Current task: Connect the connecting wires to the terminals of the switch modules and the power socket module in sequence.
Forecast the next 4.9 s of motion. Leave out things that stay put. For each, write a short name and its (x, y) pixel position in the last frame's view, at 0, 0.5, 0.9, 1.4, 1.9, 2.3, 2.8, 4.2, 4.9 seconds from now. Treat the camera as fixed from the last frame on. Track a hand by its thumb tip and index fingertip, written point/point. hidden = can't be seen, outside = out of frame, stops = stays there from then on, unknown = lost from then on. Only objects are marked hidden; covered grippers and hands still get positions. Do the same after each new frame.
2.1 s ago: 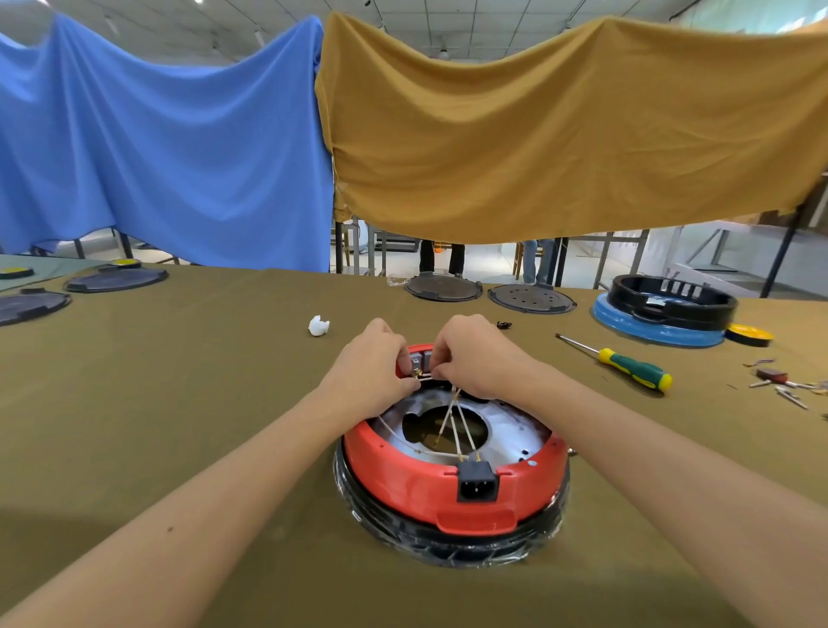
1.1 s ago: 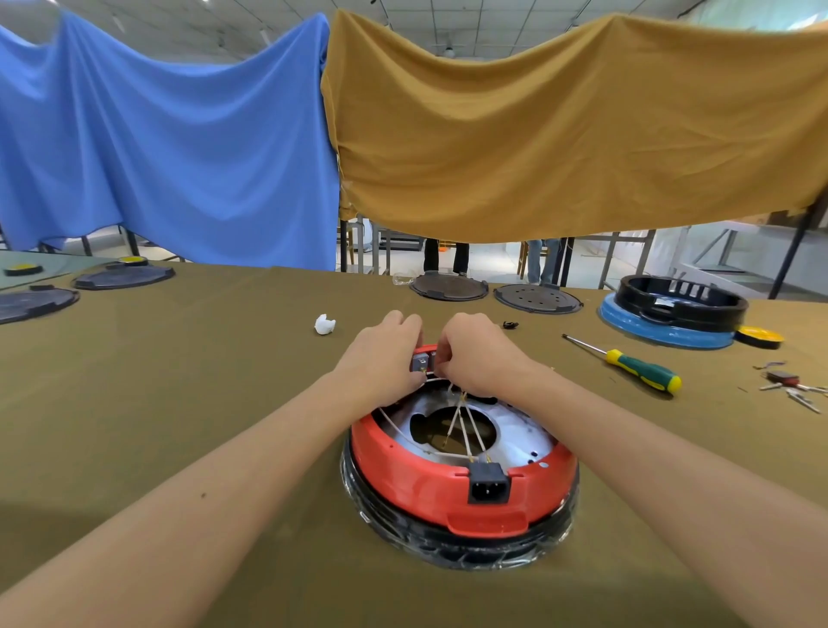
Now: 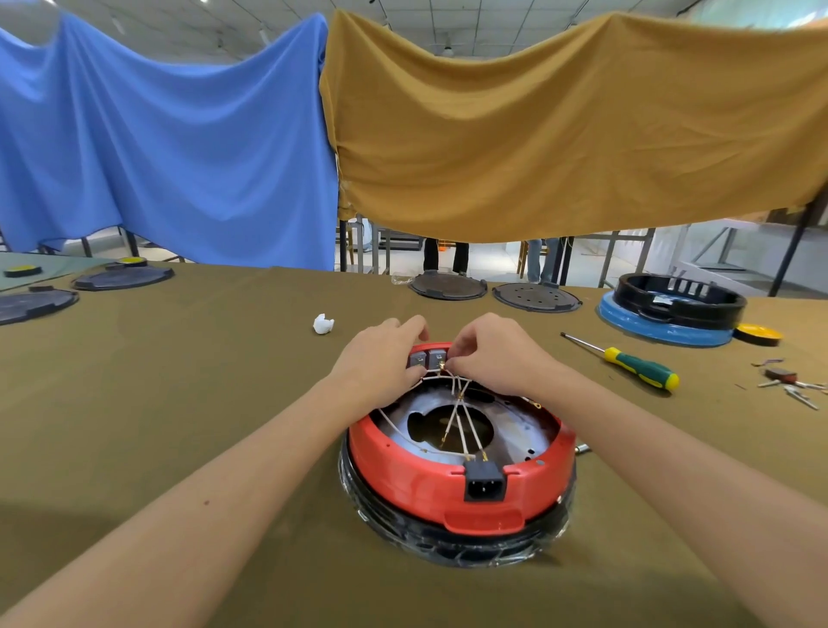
left hand: (425, 365)/(423, 339) (427, 360)/(427, 363) stops

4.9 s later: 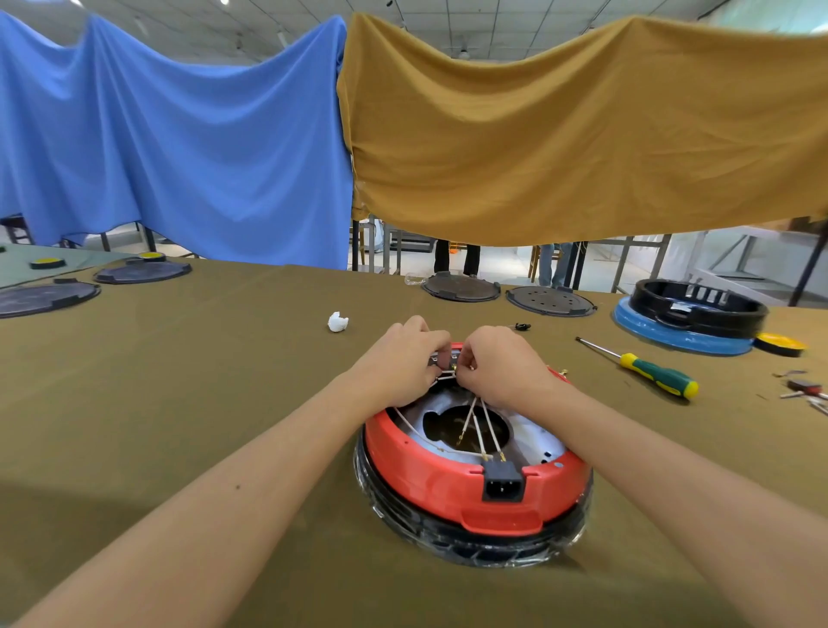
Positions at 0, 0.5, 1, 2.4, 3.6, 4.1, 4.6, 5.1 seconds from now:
left hand: (438, 362)/(445, 358) (440, 367)/(443, 340) (440, 361)/(437, 341) (438, 359)/(437, 343) (432, 361)/(438, 348) (436, 359)/(440, 348) (429, 357)/(442, 342) (430, 356)/(442, 340)
right hand: (462, 364)/(466, 372) (466, 355)/(465, 367) (467, 364)/(464, 376) (447, 360)/(441, 346) (446, 361)/(457, 358) (446, 356)/(458, 358) (437, 363)/(459, 358) (438, 364)/(458, 359)

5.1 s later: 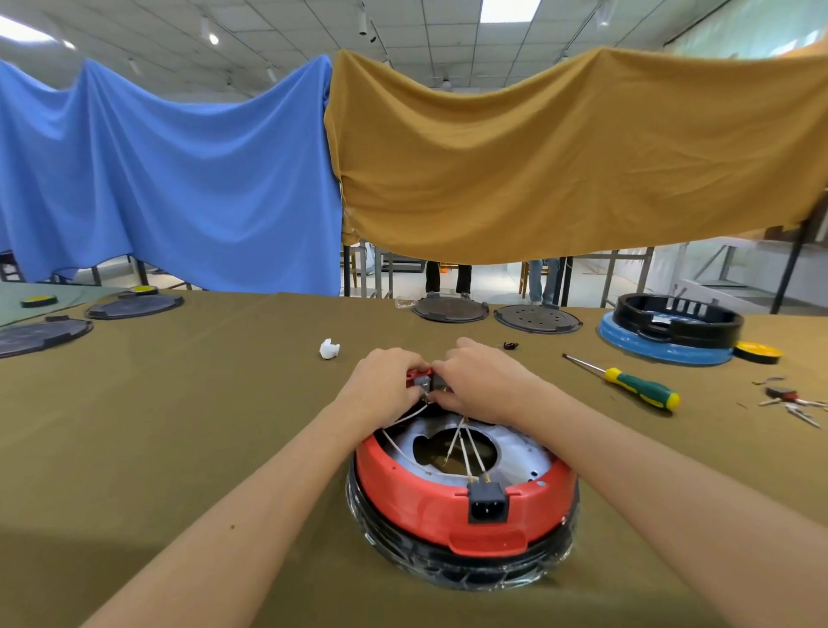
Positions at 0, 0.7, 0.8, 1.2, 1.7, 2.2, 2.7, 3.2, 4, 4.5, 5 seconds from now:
red and black round cooker base: (464, 480) (463, 478) (464, 478) (463, 479) (463, 479) (461, 477) (441, 456) (443, 452) (459, 488) stops
white connecting wire with brass terminals: (431, 401) (454, 399) (450, 399) (446, 399) (486, 404) stops
white connecting wire with brass terminals: hidden hidden hidden hidden hidden hidden (550, 392) (539, 390) (466, 344) (473, 350) (468, 356)
left hand: (419, 380)/(430, 364) (433, 390)/(428, 376) (433, 392)/(423, 377) (434, 386)/(424, 381) (427, 369)/(429, 356) (430, 367)/(434, 370) (395, 362)/(401, 369) (392, 360)/(402, 369) (415, 332)/(427, 339) (424, 343)/(427, 342) (423, 350)/(419, 355)
right hand: (427, 388)/(446, 381) (438, 385)/(442, 379) (440, 389)/(448, 382) (445, 388)/(457, 384) (469, 344)/(458, 330) (496, 378)/(474, 380) (553, 384)/(550, 373) (532, 381)/(545, 393) (459, 337)/(458, 334) (462, 343)/(453, 335) (455, 349)/(453, 342)

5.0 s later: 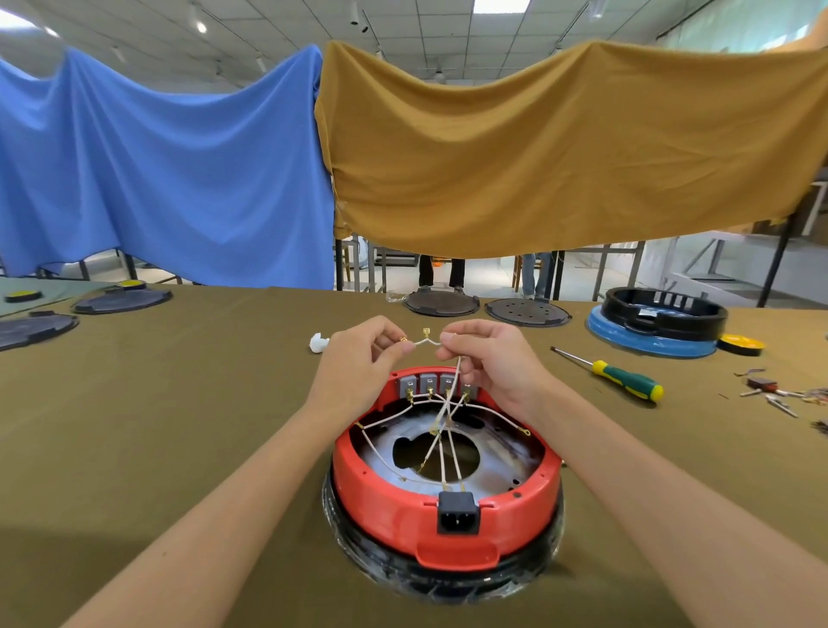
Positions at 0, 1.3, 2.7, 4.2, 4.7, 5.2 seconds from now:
white connecting wire with brass terminals: (454, 350) (463, 350) (492, 361) (448, 407) (443, 428) (442, 420)
left hand: (410, 343)/(406, 348) (414, 346)/(411, 352) (391, 372)/(404, 369) stops
right hand: (441, 342)/(440, 336) (422, 345)/(425, 326) (429, 356)/(428, 350) (414, 385)/(414, 389) (416, 381)/(415, 395) (412, 387)/(416, 386)

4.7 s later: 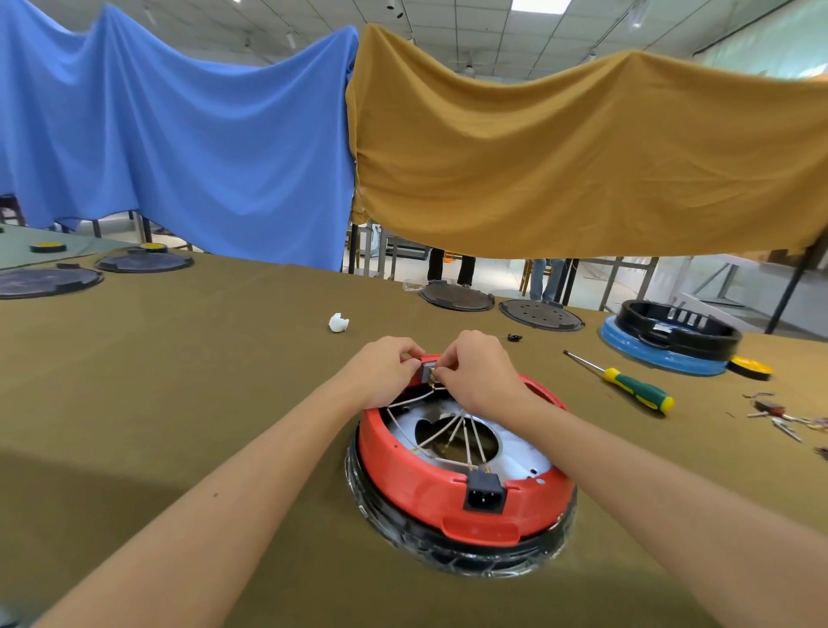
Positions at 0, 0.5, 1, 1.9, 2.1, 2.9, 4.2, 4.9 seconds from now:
white connecting wire with brass terminals: (461, 414) (461, 407) (452, 414) (473, 398) (473, 399) (477, 400) stops
left hand: (414, 356)/(426, 358) (415, 357)/(425, 359) (415, 358)/(426, 361) (444, 374)/(440, 375) (445, 374)/(441, 377) (442, 376)/(442, 381) (455, 372)/(447, 356) (455, 370)/(450, 355)
right hand: (439, 367)/(436, 380) (435, 373)/(438, 372) (439, 366)/(441, 380) (453, 378)/(458, 375) (453, 380)/(455, 374) (454, 381)/(453, 374) (455, 371)/(458, 362) (455, 373)/(458, 364)

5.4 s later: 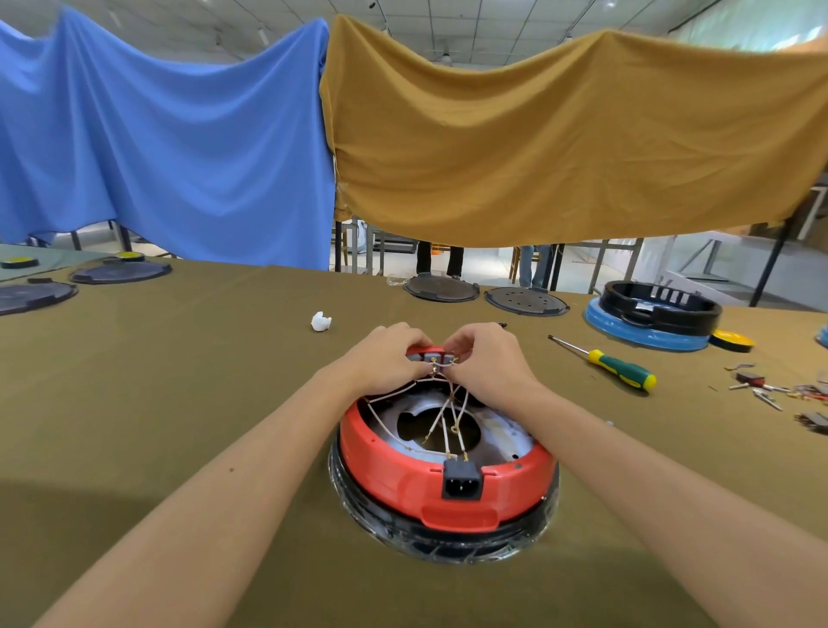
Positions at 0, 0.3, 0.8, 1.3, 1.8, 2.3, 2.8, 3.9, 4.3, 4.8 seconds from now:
white connecting wire with brass terminals: (464, 394) (472, 388) (482, 391) (485, 391) (488, 393) (490, 394) (489, 392) (474, 389) stops
left hand: (432, 363)/(433, 346) (438, 367)/(445, 356) (439, 368)/(440, 369) (444, 368)/(444, 369) (444, 367)/(444, 369) (443, 366)/(443, 368) (442, 368)/(444, 370) (452, 366)/(444, 366) (453, 364)/(442, 360) (450, 365)/(456, 347)
right hand: (447, 366)/(442, 353) (458, 362)/(453, 347) (463, 370)/(454, 353) (461, 374)/(454, 353) (463, 368)/(455, 353) (463, 367)/(456, 353) (458, 374)/(458, 354) (463, 367)/(458, 352) stops

